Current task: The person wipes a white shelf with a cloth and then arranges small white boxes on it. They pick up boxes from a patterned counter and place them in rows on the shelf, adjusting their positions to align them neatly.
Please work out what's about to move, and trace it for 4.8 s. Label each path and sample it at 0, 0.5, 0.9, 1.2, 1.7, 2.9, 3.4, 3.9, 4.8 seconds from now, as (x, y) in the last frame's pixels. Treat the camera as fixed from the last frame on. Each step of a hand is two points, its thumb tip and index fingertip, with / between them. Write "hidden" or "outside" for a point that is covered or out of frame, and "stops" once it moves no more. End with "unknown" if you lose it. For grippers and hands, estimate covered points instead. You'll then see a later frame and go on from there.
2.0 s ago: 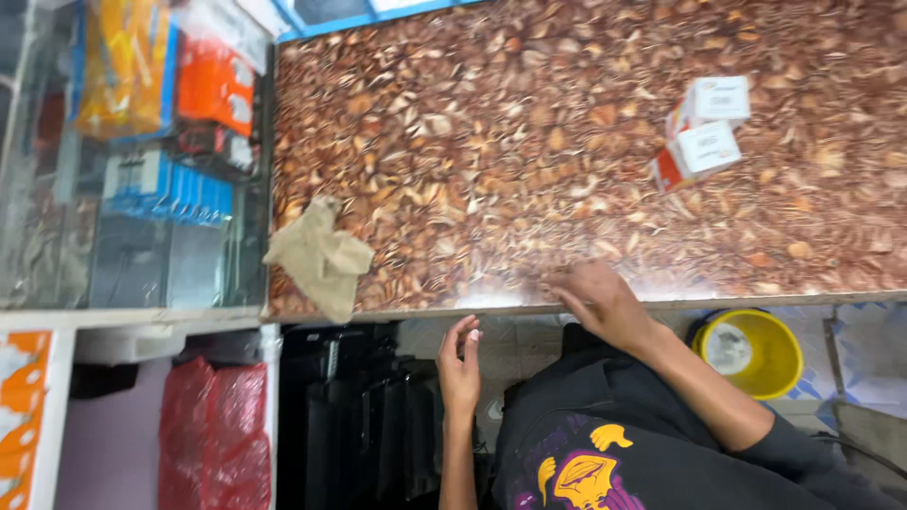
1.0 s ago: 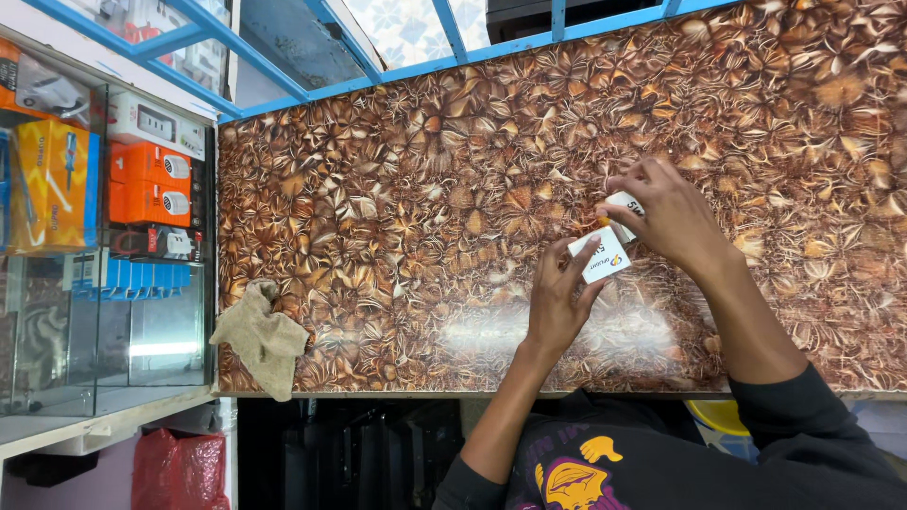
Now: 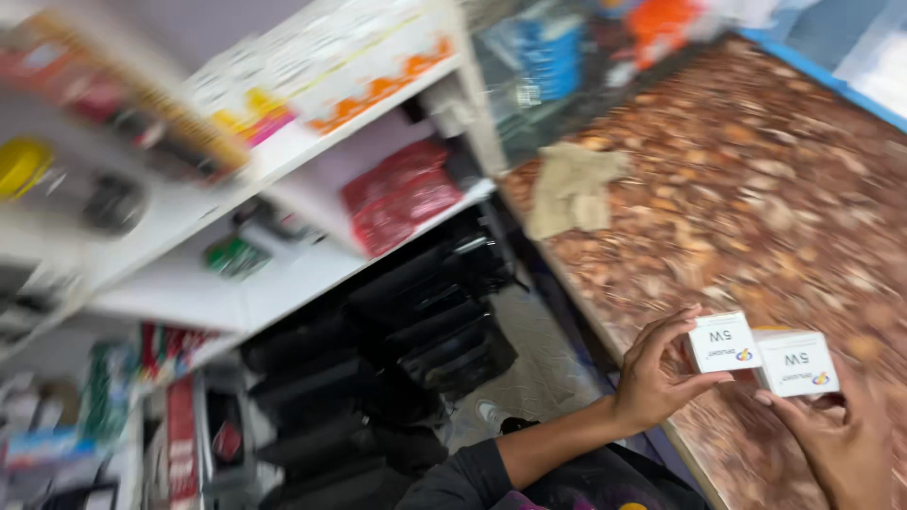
small white 5W bulb box: (720, 341) (386, 272) (255, 131) (242, 16) (198, 45) hidden (248, 131) (245, 123) (241, 122)
small white 5W bulb box: (795, 363) (455, 255) (293, 117) (260, 8) outside (203, 17) (193, 62) (218, 79) (266, 117)
left hand: (724, 388)/(693, 331) (396, 304)/(358, 271) (277, 171)/(184, 128) (240, 43)/outside (202, 67)/(138, 14) (259, 144)/(265, 121) (228, 149)/(214, 117) (228, 148)/(213, 118) (267, 163)/(242, 132)
right hand: (762, 404)/(813, 353) (454, 301)/(450, 231) (299, 186)/(263, 88) (231, 49)/outside (224, 2)/outside (194, 15)/outside (197, 74)/(157, 5) (226, 109)/(182, 37) (214, 81)/(226, 70)

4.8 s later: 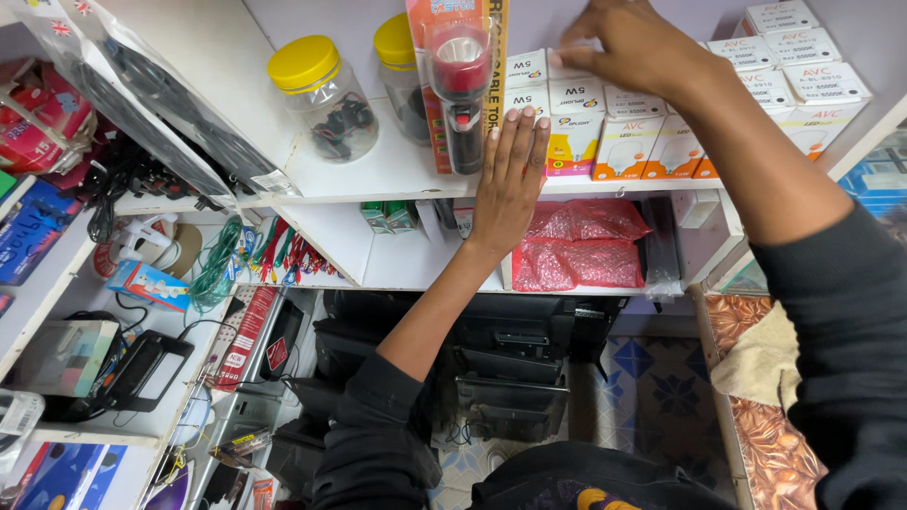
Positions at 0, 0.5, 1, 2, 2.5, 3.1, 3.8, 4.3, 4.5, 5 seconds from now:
small white 5W bulb box: (526, 111) (531, 138) (531, 138) (531, 138) (531, 138) hidden hidden hidden hidden hidden
left hand: (535, 167)/(547, 133) (586, 238)/(578, 197) (592, 236)/(575, 198) (588, 241)/(580, 206) (606, 419)/(622, 412) outside outside outside outside outside
right hand: (556, 71)/(565, 62) (503, 64)/(534, 89) (507, 70)/(534, 93) (515, 64)/(538, 74) (671, 250)/(665, 234) outside outside unknown

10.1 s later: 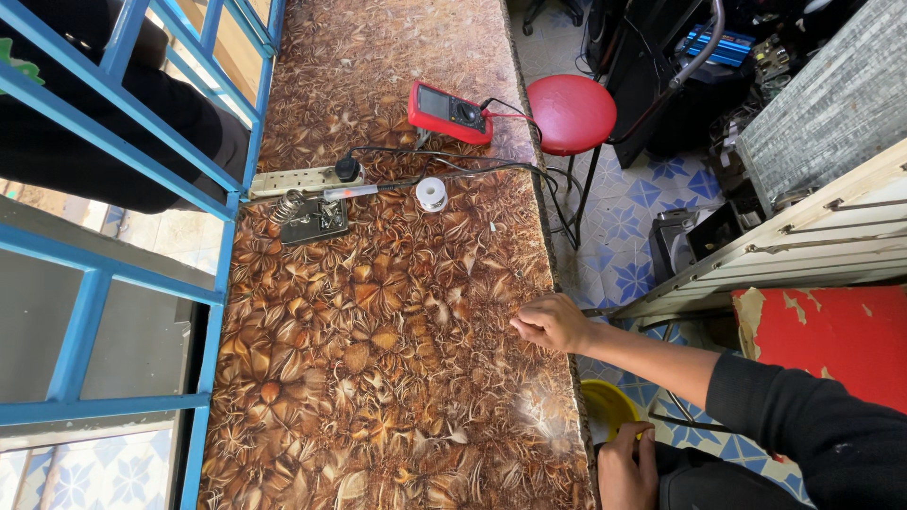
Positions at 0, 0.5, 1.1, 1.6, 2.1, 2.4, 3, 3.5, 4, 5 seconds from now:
left hand: (651, 436)/(656, 434) (651, 436)/(657, 435) (650, 436)/(656, 435) (651, 435)/(656, 434) (651, 436)/(657, 435) (652, 435)/(657, 434) (651, 435)/(656, 434) (645, 439)/(648, 436) (643, 470)/(641, 463) outside
right hand: (516, 329)/(541, 343) (515, 330)/(540, 342) (515, 330)/(541, 342) (515, 329)/(539, 342) (516, 330)/(540, 342) (517, 330)/(540, 343) (515, 330)/(539, 342) (510, 326)/(535, 341) (502, 354)/(524, 362) outside

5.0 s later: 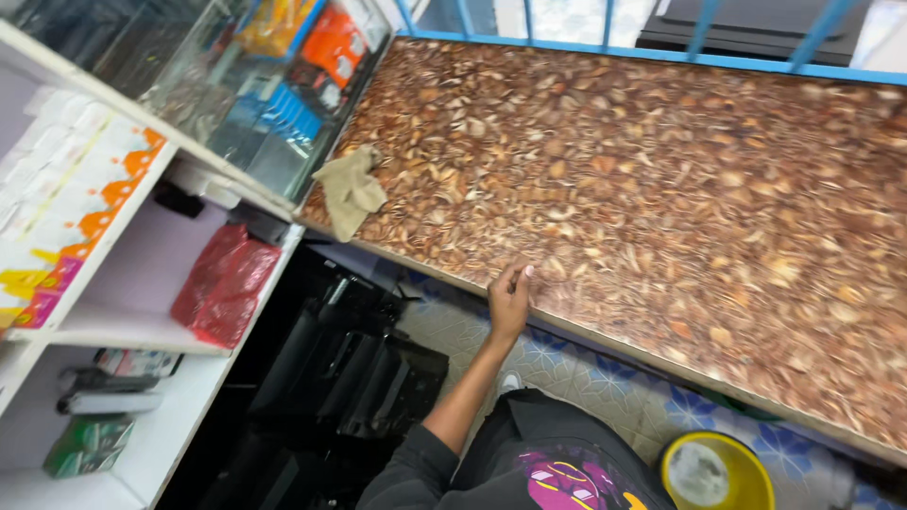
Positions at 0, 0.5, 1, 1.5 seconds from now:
beige cloth: (350, 190) (325, 186) (501, 250) (733, 506)
left hand: (530, 276)/(538, 270) (368, 197)/(345, 186) (545, 305)/(533, 303) outside
right hand: (738, 462)/(747, 448) (634, 380)/(631, 374) (590, 426)/(588, 420) outside/(658, 490)

